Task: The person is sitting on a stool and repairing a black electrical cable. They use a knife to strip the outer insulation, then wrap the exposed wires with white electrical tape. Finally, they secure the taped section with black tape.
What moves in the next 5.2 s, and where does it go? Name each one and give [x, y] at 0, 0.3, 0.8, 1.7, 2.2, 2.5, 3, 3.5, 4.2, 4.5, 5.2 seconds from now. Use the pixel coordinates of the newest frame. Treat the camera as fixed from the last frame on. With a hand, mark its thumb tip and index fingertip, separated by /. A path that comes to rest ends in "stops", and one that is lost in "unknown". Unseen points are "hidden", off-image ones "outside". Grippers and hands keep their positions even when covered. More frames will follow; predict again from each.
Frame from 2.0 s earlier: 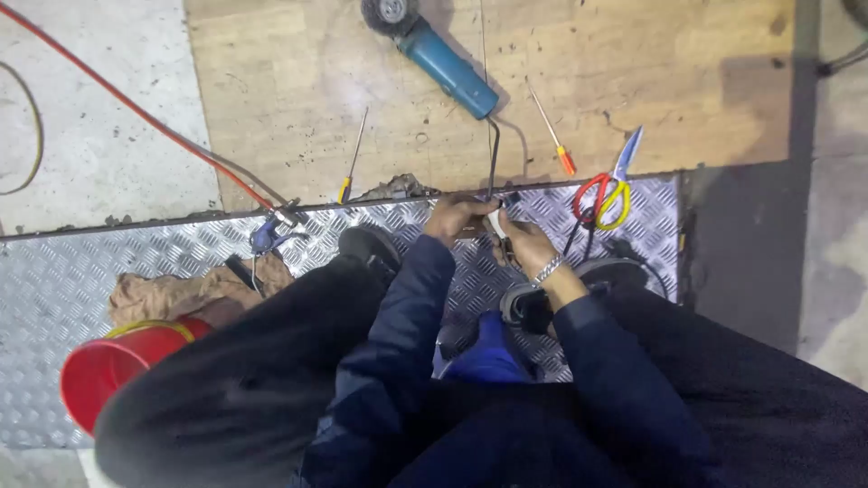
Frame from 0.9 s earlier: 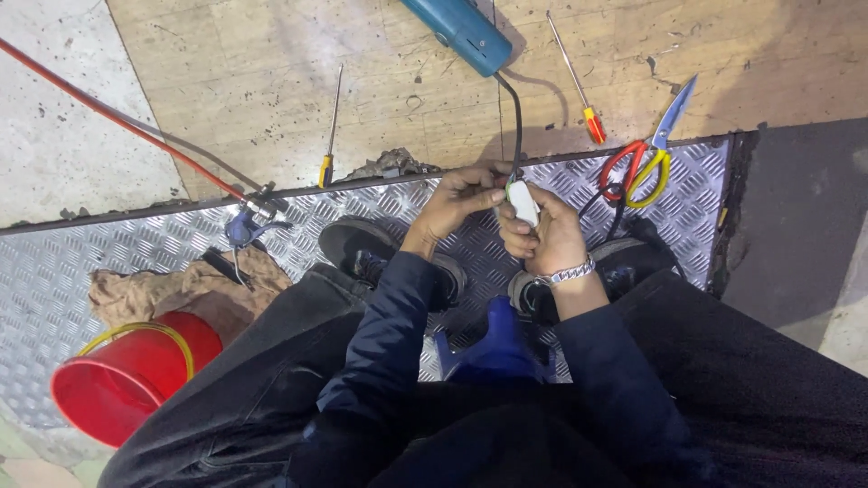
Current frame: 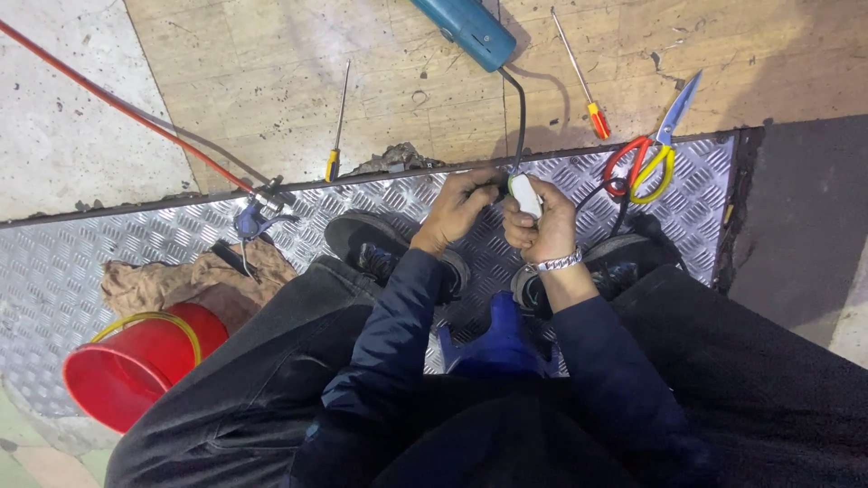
black power cable with white inline switch: [525, 195] [527, 198] [508, 194] [504, 216] [501, 204] [499, 201] [492, 206] [490, 209] [507, 165] [504, 159] [523, 166]
roll of black electrical tape: [496, 187] [493, 192] [487, 198] [499, 200] [502, 166] [497, 144] [480, 138] [482, 140] [503, 124] [503, 140] [503, 166]
left hand: [500, 189]/[503, 194] [493, 196]/[504, 197] [488, 192]/[485, 207] [489, 216]/[522, 183] [497, 171]/[512, 142] [503, 163]/[516, 109] [490, 161]/[494, 101] [489, 162]/[492, 113] [478, 170]/[463, 119] [498, 212]/[487, 147] [486, 160]/[504, 168]
right hand: [530, 175]/[514, 205] [533, 177]/[517, 205] [511, 178]/[504, 197] [494, 220]/[489, 200] [490, 209]/[492, 215] [485, 206]/[482, 212] [482, 216]/[475, 210] [483, 222]/[485, 207] [494, 168]/[497, 193] [503, 155]/[503, 182] [526, 158]/[518, 178]

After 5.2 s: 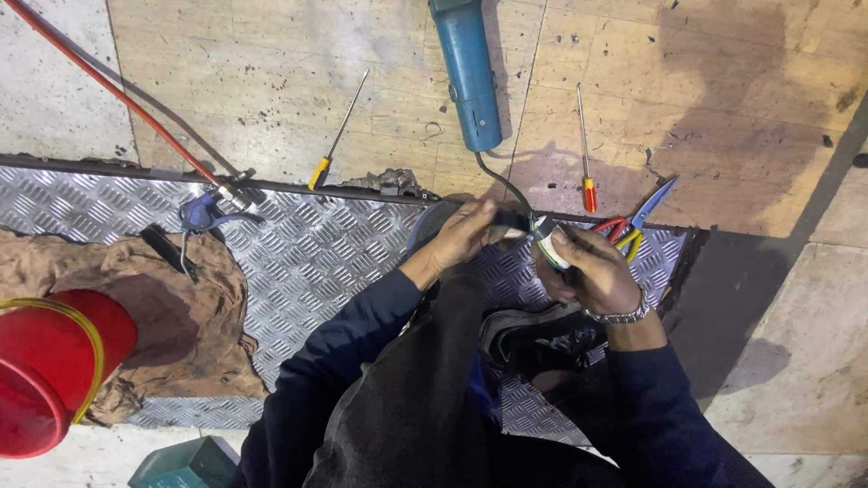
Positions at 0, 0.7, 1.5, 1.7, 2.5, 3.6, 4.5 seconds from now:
black power cable with white inline switch: [551, 241] [550, 234] [541, 236] [523, 239] [510, 249] [537, 231] [536, 246]
roll of black electrical tape: [510, 221] [497, 239] [479, 259] [473, 256] [477, 229] [552, 219] hidden
left hand: [497, 212]/[510, 222] [520, 244]/[525, 233] [502, 265]/[498, 257] [497, 256]/[495, 252] [491, 247]/[483, 217] [539, 274]/[559, 261] [569, 268]/[589, 237]
right hand: [555, 236]/[541, 251] [560, 224]/[547, 248] [525, 230]/[530, 241] [510, 246]/[517, 227] [505, 259]/[502, 234] [537, 238]/[520, 238] [531, 256]/[508, 247]

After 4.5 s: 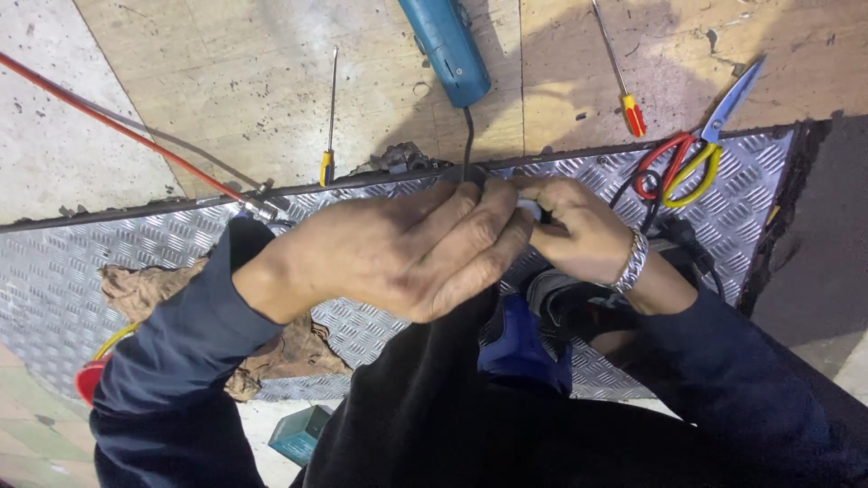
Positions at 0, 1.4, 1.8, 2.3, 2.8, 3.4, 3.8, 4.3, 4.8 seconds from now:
black power cable with white inline switch: [529, 210] [510, 225] [508, 233] [501, 240] [497, 239] [485, 240] [514, 212] [513, 201] [534, 181]
roll of black electrical tape: hidden hidden hidden hidden [489, 185] [453, 194] [499, 165] [517, 168] [482, 207]
left hand: [509, 259]/[522, 217] [512, 199]/[489, 142] [461, 179]/[466, 162] [489, 173]/[466, 188] [489, 216]/[503, 164] [481, 198]/[482, 175] [488, 243]/[483, 150] [509, 187]/[510, 144] [510, 213]/[511, 197]
right hand: [523, 224]/[497, 217] [499, 244]/[501, 205] [497, 251]/[496, 216] [491, 259]/[489, 219] [489, 257]/[490, 226] [500, 231]/[490, 233] [511, 222]/[499, 219] [513, 201]/[502, 216] [549, 174]/[525, 186]

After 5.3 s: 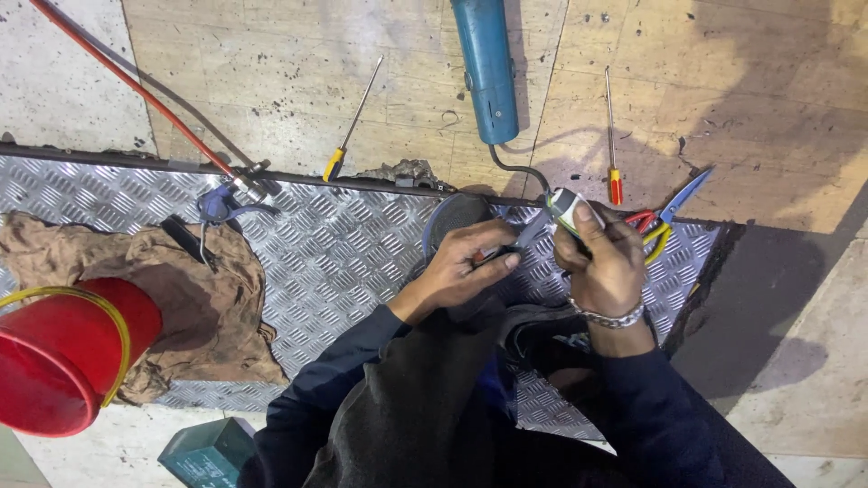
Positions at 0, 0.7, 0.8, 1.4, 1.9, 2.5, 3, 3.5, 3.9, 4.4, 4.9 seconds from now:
black power cable with white inline switch: [570, 211] [548, 229] [550, 228] [537, 246] [529, 247] [524, 259] [518, 250] [531, 237] [531, 227] [543, 224] [511, 239]
roll of black electrical tape: [495, 255] [480, 260] [481, 251] [510, 230] [527, 205] [520, 183] [512, 198] [479, 222] [483, 233] [483, 260] [474, 257]
left hand: [519, 259]/[520, 250] [501, 255]/[506, 265] [502, 259]/[515, 233] [516, 254]/[535, 204] [530, 220]/[554, 174] [518, 206]/[531, 155] [522, 230]/[522, 193] [495, 247]/[478, 190] [496, 242]/[502, 214] [504, 278]/[506, 247] [485, 243]/[493, 250]
right hand: [579, 205]/[570, 215] [535, 229]/[537, 220] [535, 227]/[535, 223] [527, 251]/[533, 238] [522, 255]/[520, 238] [510, 270]/[513, 246] [507, 258]/[515, 233] [531, 248]/[533, 233] [540, 223]/[530, 219] [546, 215]/[540, 218] [500, 244]/[512, 222]

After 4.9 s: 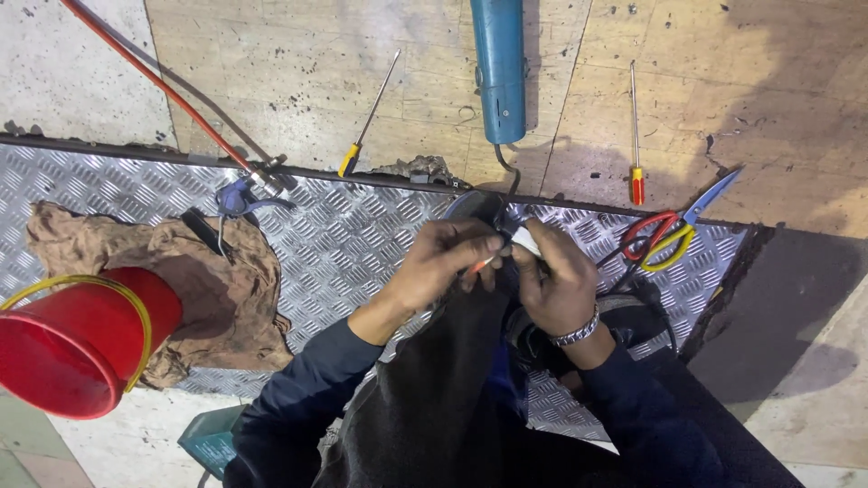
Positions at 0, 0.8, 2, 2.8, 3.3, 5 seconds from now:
black power cable with white inline switch: [526, 240] [491, 259] [467, 272] [445, 273] [419, 267] [539, 215]
roll of black electrical tape: [487, 259] [493, 219] [515, 247] [470, 250] hidden hidden
left hand: [499, 245]/[506, 252] [479, 242]/[474, 237] [472, 268]/[467, 257] [461, 239]/[442, 242] [445, 251]/[446, 269] [548, 218]/[550, 193]
right hand: [514, 245]/[527, 222] [506, 250]/[529, 227] [490, 246]/[505, 262] [452, 252]/[456, 249] [575, 228]/[591, 198] unknown

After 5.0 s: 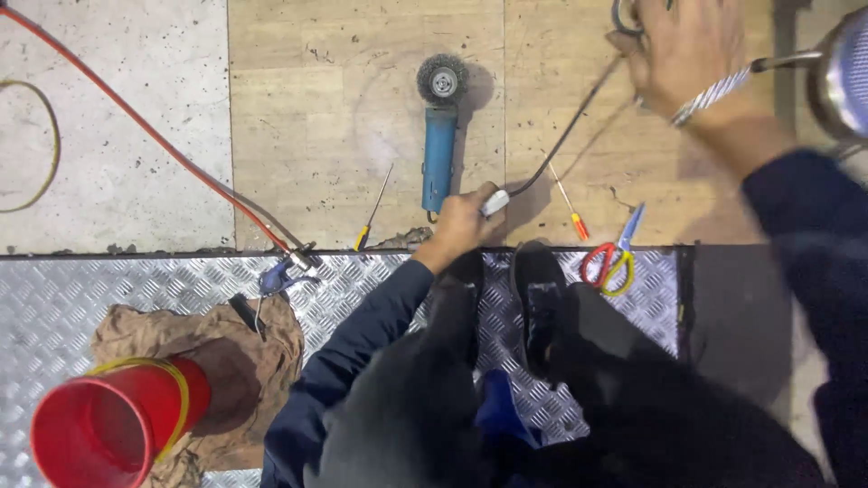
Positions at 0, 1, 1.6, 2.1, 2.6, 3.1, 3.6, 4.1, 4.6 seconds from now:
black power cable with white inline switch: [494, 203] [547, 210] [527, 195] [526, 182] [531, 167] [531, 167] [531, 167] [520, 187] [513, 191]
roll of black electrical tape: hidden [593, 198] [575, 192] [558, 199] [556, 209] [571, 227] [552, 219] [543, 226] [527, 218]
blue angle grinder with wire brush: [439, 140] [451, 119] [361, 129] [370, 126] stops
left hand: [502, 209]/[498, 191] [434, 172]/[464, 165] [386, 164]/[395, 134] [537, 195]/[534, 179] [543, 199]/[546, 193] [508, 204]/[513, 197] [542, 215]/[538, 211] [524, 192]/[506, 201] [514, 204]/[512, 198]

